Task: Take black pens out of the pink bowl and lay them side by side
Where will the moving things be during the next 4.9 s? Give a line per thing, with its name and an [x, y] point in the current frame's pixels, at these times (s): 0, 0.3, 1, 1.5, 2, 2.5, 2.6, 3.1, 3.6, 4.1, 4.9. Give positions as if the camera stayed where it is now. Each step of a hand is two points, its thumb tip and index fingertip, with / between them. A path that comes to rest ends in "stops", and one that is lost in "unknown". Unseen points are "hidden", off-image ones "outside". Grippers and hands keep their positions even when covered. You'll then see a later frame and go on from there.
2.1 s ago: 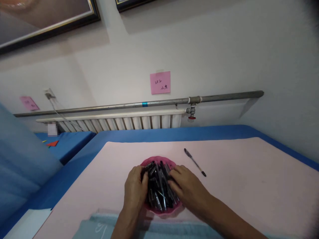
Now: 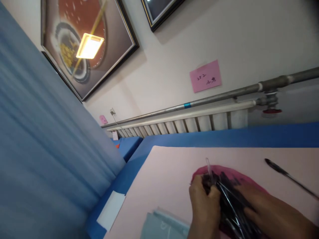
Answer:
black pen with clear barrel: [211, 175] [192, 171] [203, 177] [198, 171] [211, 183] [213, 186] [214, 187] [217, 191] [218, 190] [217, 191] [247, 189]
left hand: [217, 185]/[217, 179] [201, 173]/[196, 175] [205, 174]/[200, 176] [206, 179]/[202, 176] [211, 194]/[210, 195] [213, 201]/[214, 201] [210, 192]/[211, 194] [202, 173]/[196, 178] [203, 173]/[197, 179] [204, 173]/[200, 178] [213, 192]/[215, 193]
right hand: [243, 206]/[228, 195] [235, 197]/[232, 200] [237, 207]/[239, 214] [252, 199]/[253, 205] [252, 200]/[253, 204] [250, 200]/[251, 205] [249, 200]/[248, 204] [241, 211]/[239, 217] [244, 214]/[242, 219] [245, 214]/[243, 219] [245, 191]/[245, 192]

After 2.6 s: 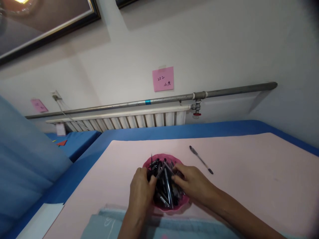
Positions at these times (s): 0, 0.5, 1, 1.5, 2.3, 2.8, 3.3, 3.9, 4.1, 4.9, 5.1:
black pen with clear barrel: [156, 171] [157, 174] [157, 173] [157, 174] [175, 168] [177, 167] [176, 166] [176, 166] [176, 166] [161, 177] [161, 178]
left hand: [152, 176]/[153, 177] [147, 161]/[143, 166] [148, 161]/[144, 166] [149, 161]/[146, 165] [154, 175]/[156, 176] [143, 172]/[148, 171] [138, 172]/[142, 170] [144, 171]/[146, 171] [146, 174]/[146, 173] [151, 164]/[149, 164] [151, 163]/[147, 164]
right hand: [175, 175]/[174, 178] [169, 184]/[167, 190] [170, 186]/[169, 191] [171, 187]/[169, 191] [173, 170]/[173, 170] [175, 168]/[175, 168] [174, 167]/[175, 168] [175, 168]/[175, 169] [174, 168]/[174, 169] [169, 190]/[166, 192] [168, 189]/[165, 191]

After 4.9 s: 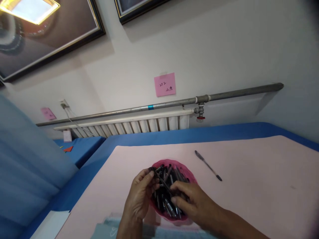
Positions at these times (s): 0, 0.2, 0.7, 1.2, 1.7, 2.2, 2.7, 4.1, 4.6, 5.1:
black pen with clear barrel: [166, 185] [166, 186] [168, 188] [171, 188] [177, 176] [182, 174] [181, 175] [179, 173] [179, 174] [180, 177]
left hand: [156, 171]/[153, 171] [155, 170]/[152, 171] [160, 174]/[158, 178] [168, 177]/[166, 182] [152, 169]/[152, 169] [140, 178]/[143, 175] [145, 177]/[147, 179] [160, 172]/[164, 172] [160, 171]/[163, 173] [158, 165]/[160, 166]
right hand: [175, 199]/[172, 201] [173, 198]/[171, 200] [174, 198]/[173, 200] [174, 193]/[172, 195] [177, 179]/[174, 177] [180, 175]/[177, 173] [180, 175]/[177, 174] [178, 176]/[176, 174] [178, 177]/[176, 176] [178, 179]/[175, 180]

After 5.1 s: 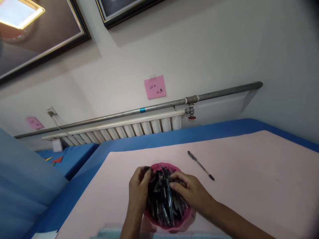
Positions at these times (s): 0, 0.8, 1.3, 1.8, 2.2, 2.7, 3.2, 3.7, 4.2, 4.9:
black pen with clear barrel: [173, 181] [164, 189] [163, 188] [165, 188] [164, 189] [166, 190] [166, 189] [164, 188] [155, 183] [154, 184]
left hand: [151, 170]/[153, 170] [152, 182]/[152, 178] [152, 179]/[149, 175] [154, 178]/[154, 179] [154, 177]/[154, 178] [155, 176]/[154, 180] [157, 178]/[156, 179] [156, 179]/[155, 181] [146, 175]/[145, 180] [137, 174]/[135, 178]
right hand: [171, 183]/[169, 184] [171, 192]/[164, 194] [168, 193]/[167, 194] [168, 192]/[166, 192] [168, 192]/[166, 192] [169, 194]/[167, 195] [168, 191]/[166, 194] [168, 189]/[166, 195] [169, 185]/[164, 181] [170, 185]/[166, 191]

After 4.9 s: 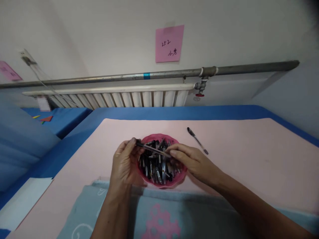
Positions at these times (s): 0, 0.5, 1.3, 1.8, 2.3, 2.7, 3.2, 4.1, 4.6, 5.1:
black pen with clear barrel: [154, 149] [144, 151] [143, 153] [140, 156] [139, 157] [155, 165] [163, 172] [154, 148] stops
left hand: [137, 139]/[134, 142] [130, 138]/[129, 142] [130, 137]/[129, 142] [128, 138]/[128, 141] [128, 138]/[129, 141] [153, 151]/[150, 149] [172, 161]/[167, 165] [147, 144]/[146, 141] [147, 144]/[146, 141] [150, 145]/[148, 142]
right hand: [171, 153]/[165, 157] [175, 164]/[167, 164] [179, 174]/[179, 181] [169, 178]/[175, 186] [182, 175]/[176, 180] [175, 158]/[172, 160] [174, 163]/[169, 171] [177, 152]/[177, 150] [178, 152]/[175, 150] [178, 154]/[174, 154]

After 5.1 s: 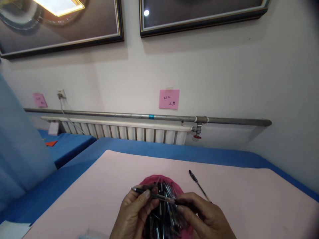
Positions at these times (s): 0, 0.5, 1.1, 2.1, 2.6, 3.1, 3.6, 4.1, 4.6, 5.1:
black pen with clear barrel: [157, 196] [158, 196] [157, 198] [162, 209] [176, 187] [175, 188] [176, 194] [162, 197] [195, 173] [203, 186]
left hand: [152, 190]/[149, 186] [152, 191]/[150, 187] [153, 192]/[151, 188] [154, 196]/[156, 191] [146, 199]/[150, 193] [153, 206]/[155, 199] [146, 189]/[149, 190] [148, 196]/[151, 194] [149, 191]/[149, 183] [142, 186]/[143, 185]
right hand: [180, 206]/[176, 205] [179, 206]/[174, 204] [178, 208]/[176, 219] unknown

